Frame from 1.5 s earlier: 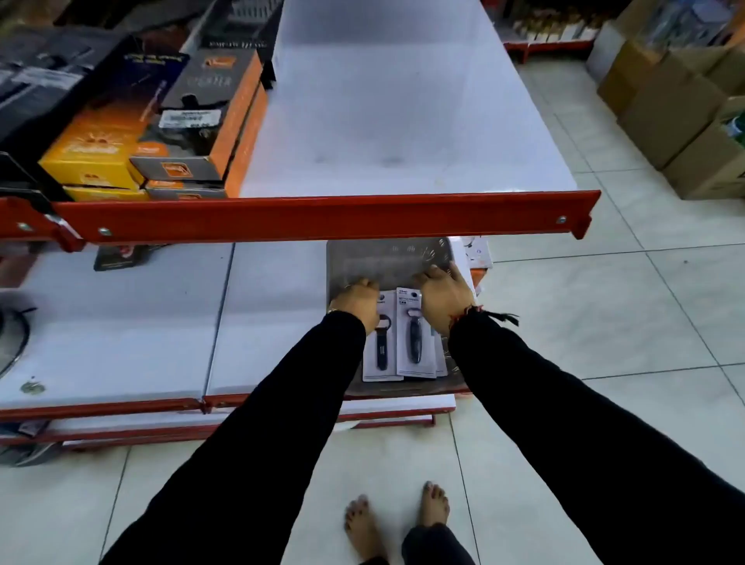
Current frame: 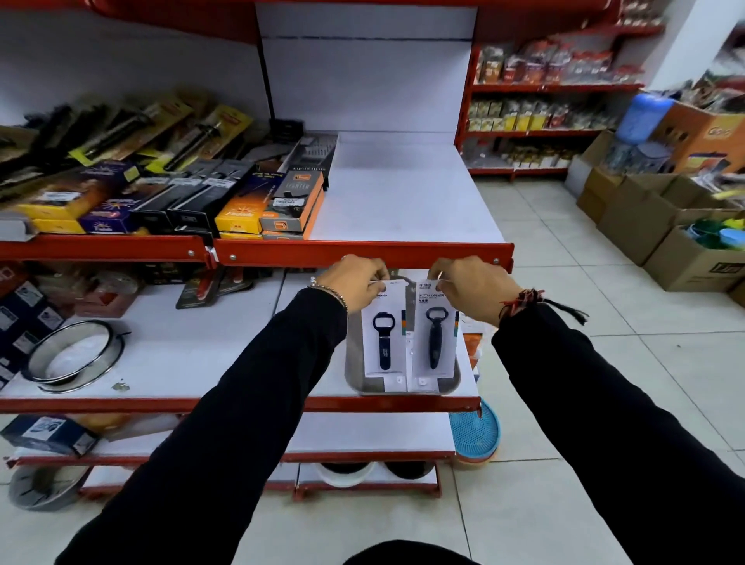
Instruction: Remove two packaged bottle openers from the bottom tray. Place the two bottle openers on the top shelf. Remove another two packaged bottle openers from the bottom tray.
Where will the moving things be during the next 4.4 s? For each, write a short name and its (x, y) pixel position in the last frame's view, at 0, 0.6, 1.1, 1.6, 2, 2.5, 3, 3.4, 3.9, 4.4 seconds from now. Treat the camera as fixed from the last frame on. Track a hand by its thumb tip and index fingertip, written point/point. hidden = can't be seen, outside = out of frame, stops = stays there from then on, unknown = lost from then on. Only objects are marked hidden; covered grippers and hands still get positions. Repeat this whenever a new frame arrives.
packaged opener with flat black handle: (384, 330) (354, 167) (345, 200) (346, 228) (347, 218) stops
packaged opener with rounded black handle: (435, 328) (414, 156) (389, 205) (390, 230) (393, 222) stops
packaged opener with slim white handle: hidden (394, 362) (394, 362) (394, 362) (394, 362) (394, 362) (394, 362) (395, 367) (397, 353) (403, 348)
packaged opener with wide white handle: hidden (420, 363) (420, 363) (420, 363) (420, 363) (420, 363) (420, 363) (421, 366) (426, 353) (453, 342)
left hand: (382, 279)/(383, 274) (349, 106)/(352, 103) (341, 152)/(344, 152) (347, 193)/(342, 195) (367, 186)/(370, 178) (404, 276)/(405, 276) (382, 330)/(385, 324) (391, 336)/(389, 330) (391, 318)/(394, 320) (395, 300)/(402, 299)
right hand: (443, 275)/(432, 271) (432, 94)/(418, 90) (391, 155)/(380, 157) (389, 200)/(385, 183) (410, 193)/(405, 179) (428, 288)/(426, 286) (419, 324)/(414, 324) (419, 338)/(413, 330) (437, 316)/(424, 319) (472, 297)/(453, 297)

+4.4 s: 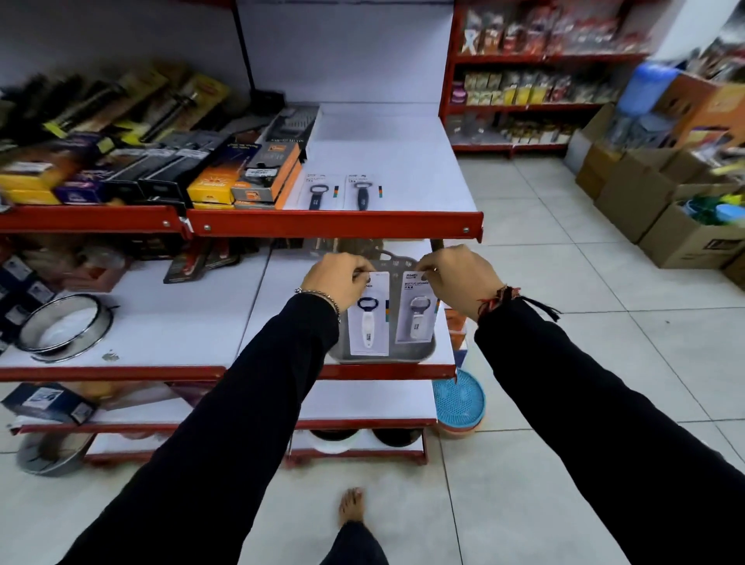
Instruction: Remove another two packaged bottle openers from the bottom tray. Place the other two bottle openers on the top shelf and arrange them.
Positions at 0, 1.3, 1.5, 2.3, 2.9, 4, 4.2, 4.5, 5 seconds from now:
packaged opener with slim white handle: (369, 313) (404, 184) (402, 193) (400, 194) hidden (409, 194) stops
packaged opener with wide white handle: (418, 308) (449, 183) (449, 195) (445, 197) hidden (444, 194) (441, 195) (436, 196) (433, 195)
left hand: (363, 268)/(371, 268) (399, 145)/(405, 149) (398, 155)/(403, 161) (357, 166)/(362, 166) (318, 197)/(328, 191) (411, 195)/(407, 182) (410, 204)/(406, 183) (405, 203)/(402, 183) (407, 207)/(399, 188)
right hand: (436, 264)/(420, 265) (449, 138)/(438, 141) (447, 154)/(435, 157) (413, 167)/(407, 160) (365, 203)/(352, 189) (447, 199)/(442, 189) (436, 205)/(433, 191) (440, 198)/(432, 189) (433, 202)/(430, 191)

